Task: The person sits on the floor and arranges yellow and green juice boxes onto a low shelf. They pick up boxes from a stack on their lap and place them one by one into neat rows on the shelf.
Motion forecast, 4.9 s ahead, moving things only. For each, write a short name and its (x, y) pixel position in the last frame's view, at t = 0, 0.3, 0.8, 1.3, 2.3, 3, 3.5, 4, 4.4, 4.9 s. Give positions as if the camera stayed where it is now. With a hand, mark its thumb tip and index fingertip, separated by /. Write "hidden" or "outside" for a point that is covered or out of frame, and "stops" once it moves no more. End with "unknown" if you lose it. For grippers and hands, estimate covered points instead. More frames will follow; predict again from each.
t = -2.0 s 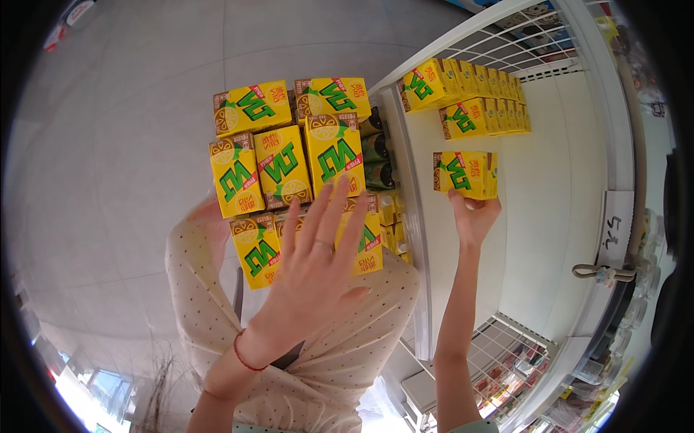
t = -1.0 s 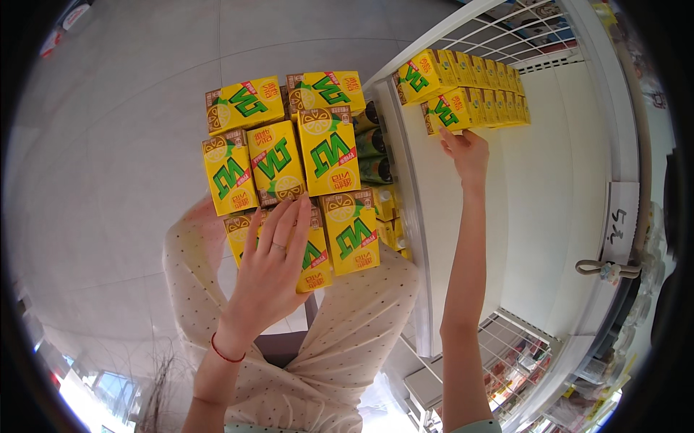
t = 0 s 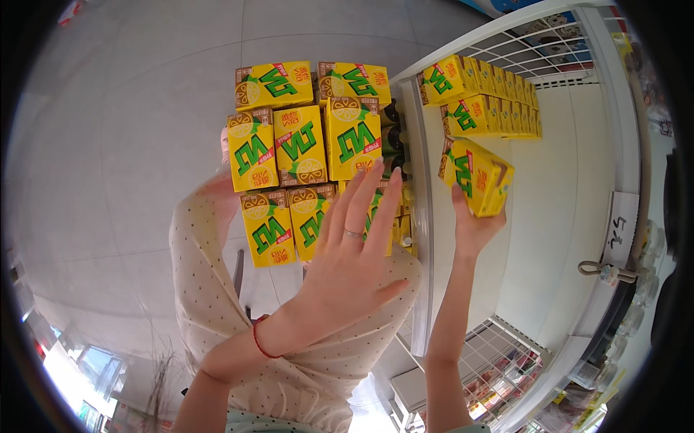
yellow VLT juice box: (475, 175) (456, 141) (450, 118) stops
yellow VLT juice box: (371, 222) (371, 222) (371, 222) (366, 220) (469, 248) (557, 106) (556, 97) (554, 94) (547, 91) (547, 91)
yellow VLT juice box: (355, 137) (355, 137) (355, 137) (355, 137) (355, 137) (355, 137) (355, 137) (355, 137) (359, 146) (473, 190)
left hand: (400, 279)/(392, 177) (357, 271)/(371, 194) (355, 265)/(351, 186) (324, 253)/(309, 175) (420, 268)/(422, 231) (346, 220)/(342, 170) (351, 199)/(351, 121) (340, 172)/(357, 94) (363, 182)/(344, 87) (451, 261)/(423, 177)
right hand: (456, 185)/(482, 173) (447, 152)/(456, 147) (444, 130)/(459, 140) (342, 251)/(399, 205) (477, 265)/(481, 247) (555, 107)/(562, 115) (551, 97)/(553, 110) (548, 94)/(549, 100) (530, 133)/(529, 115) (450, 210)/(489, 184)

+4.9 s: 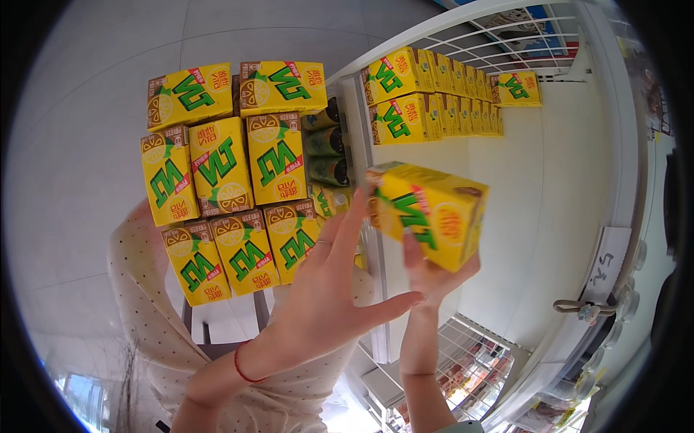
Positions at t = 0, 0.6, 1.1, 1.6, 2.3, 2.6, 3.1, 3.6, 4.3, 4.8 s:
yellow VLT juice box: (427, 214) (520, 128) (519, 120) (513, 122) stops
yellow VLT juice box: (169, 175) (169, 174) (169, 174) (146, 188) (332, 293) (492, 179) (514, 89) (510, 83) stops
yellow VLT juice box: (196, 263) (196, 263) (196, 263) (196, 263) (196, 263) (196, 263) (200, 260) (196, 262) (218, 294) (436, 232)
left hand: (403, 294)/(366, 199) (183, 199)/(143, 152) (189, 194)/(146, 153) (151, 219)/(107, 178) (343, 303)/(299, 226) (299, 270)/(292, 214) (199, 262)/(155, 214) (224, 284)/(165, 218) (243, 339)/(175, 226) (375, 332)/(343, 240)
right hand: (399, 234)/(446, 200) (520, 137)/(524, 139) (518, 127)/(520, 138) (446, 187)/(453, 192) (343, 277)/(346, 240) (490, 180)/(511, 173) (516, 86)/(520, 102) (508, 84)/(508, 92) (365, 294)/(356, 256) (416, 254)/(454, 224)

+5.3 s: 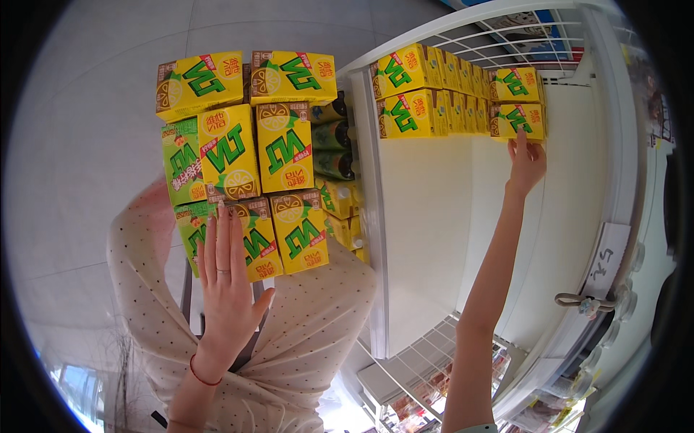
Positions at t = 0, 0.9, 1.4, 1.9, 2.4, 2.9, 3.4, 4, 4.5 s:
yellow VLT juice box: (257, 240) (257, 240) (252, 243) (325, 286) (511, 118) (510, 78) stops
yellow VLT juice box: (300, 231) (300, 231) (300, 231) (300, 231) (300, 231) (300, 231) (304, 230) (354, 268) (503, 147)
left hand: (265, 288)/(236, 220) (255, 268)/(222, 214) (256, 268)/(237, 209) (334, 324)/(281, 234) (321, 286)/(333, 222) (292, 273)/(304, 206) (289, 263)/(308, 201) (351, 308)/(324, 216) (276, 236)/(266, 151)
right hand: (520, 129)/(521, 135) (508, 122)/(515, 133) (404, 223)/(409, 216) (284, 302)/(333, 263) (489, 114)/(508, 115) (498, 86)/(510, 100) (419, 194)/(423, 187) (313, 303)/(369, 261) (497, 149)/(514, 150)

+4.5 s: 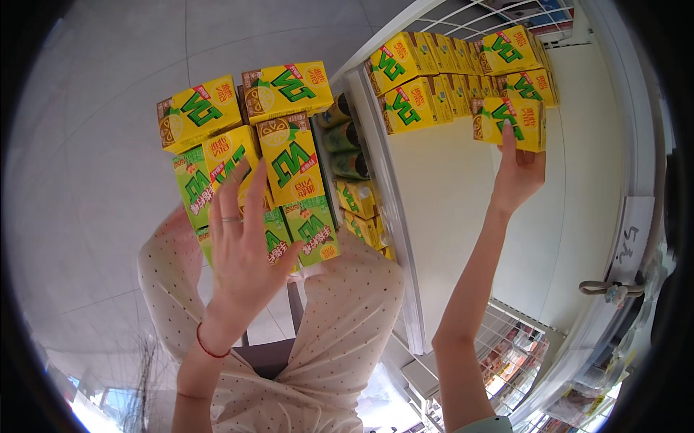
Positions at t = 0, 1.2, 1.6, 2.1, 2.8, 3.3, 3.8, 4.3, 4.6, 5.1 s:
yellow VLT juice box: (510, 122) (509, 84) stops
yellow VLT juice box: (291, 158) (291, 158) (293, 160) (291, 168) (381, 245) (510, 67) (496, 47) stops
yellow VLT juice box: (235, 168) (235, 168) (235, 168) (235, 168) (235, 168) (235, 168) (236, 175) (235, 174) (232, 175) (311, 235)
left hand: (292, 247)/(266, 170) (249, 218)/(224, 153) (261, 228)/(273, 183) (263, 223)/(271, 175) (368, 289)/(352, 226) (269, 198)/(225, 154) (271, 203)/(200, 166) (273, 199)/(203, 164) (261, 202)/(197, 164) (308, 259)/(290, 195)
right hand: (506, 126)/(524, 124) (360, 180)/(378, 164) (287, 190)/(311, 168) (294, 198)/(323, 176) (378, 279)/(407, 223) (503, 71)/(510, 81) (485, 58)/(493, 76) (482, 72)/(493, 89) (486, 78)/(492, 87) (308, 286)/(331, 227)

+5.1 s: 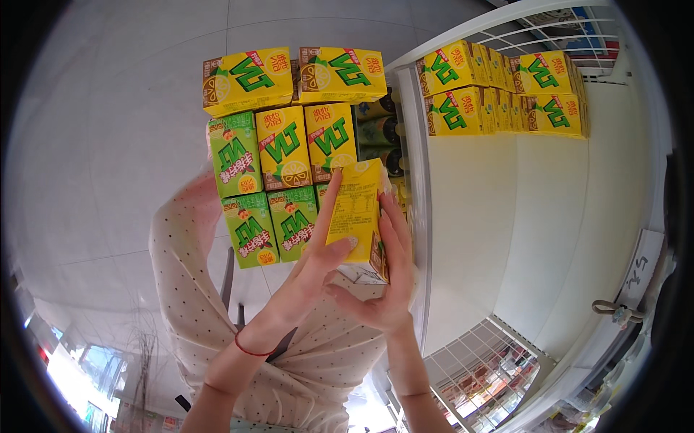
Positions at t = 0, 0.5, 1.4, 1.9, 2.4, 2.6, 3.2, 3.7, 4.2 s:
yellow VLT juice box: (358, 220) (446, 221) (560, 132) (549, 118) stops
yellow VLT juice box: (247, 80) (247, 80) (247, 80) (247, 80) (247, 80) (247, 80) (252, 78) (304, 136) (531, 135)
left hand: (351, 244)/(334, 178) (401, 252)/(391, 198) (298, 180)/(301, 130) (245, 112)/(241, 65) (234, 112)/(234, 50) (234, 106)/(236, 48) (241, 102)/(233, 51) (316, 173)/(266, 114) (356, 171)/(346, 86)
right hand: (337, 272)/(377, 215) (453, 268)/(460, 219) (547, 126)/(570, 136) (538, 121)/(556, 136) (535, 112)/(535, 144) (534, 114)/(530, 138) (534, 114)/(525, 135) (479, 166)/(483, 162) (527, 141)/(553, 136)

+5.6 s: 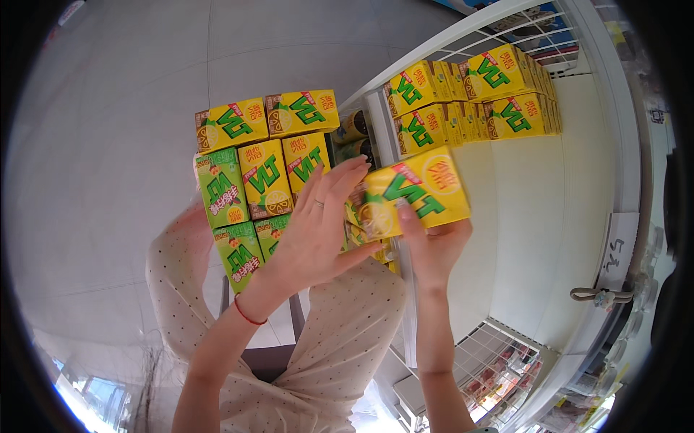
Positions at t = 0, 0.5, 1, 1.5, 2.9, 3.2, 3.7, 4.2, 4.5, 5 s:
yellow VLT juice box: (414, 194) (512, 128) (509, 120) stops
yellow VLT juice box: (303, 113) (303, 113) (303, 113) (303, 113) (306, 109) (391, 99) (496, 91) (474, 64) (467, 59) (467, 59)
yellow VLT juice box: (232, 124) (232, 124) (232, 124) (232, 124) (232, 124) (232, 124) (232, 124) (233, 124) (223, 85) (321, 108)
left hand: (370, 240)/(356, 168) (311, 212)/(297, 158) (252, 197)/(218, 152) (223, 178)/(202, 140) (285, 139)/(270, 95) (281, 135)/(268, 94) (272, 131)/(262, 94) (249, 148)/(236, 106) (241, 108)/(218, 78) (310, 154)/(304, 102)
right hand: (402, 202)/(430, 173) (500, 126)/(523, 142) (500, 124)/(523, 144) (316, 182)/(342, 174) (324, 103)/(341, 102) (426, 105)/(460, 91) (503, 90)/(532, 94) (481, 88)/(519, 77) (347, 154)/(376, 125) (299, 164)/(331, 142)

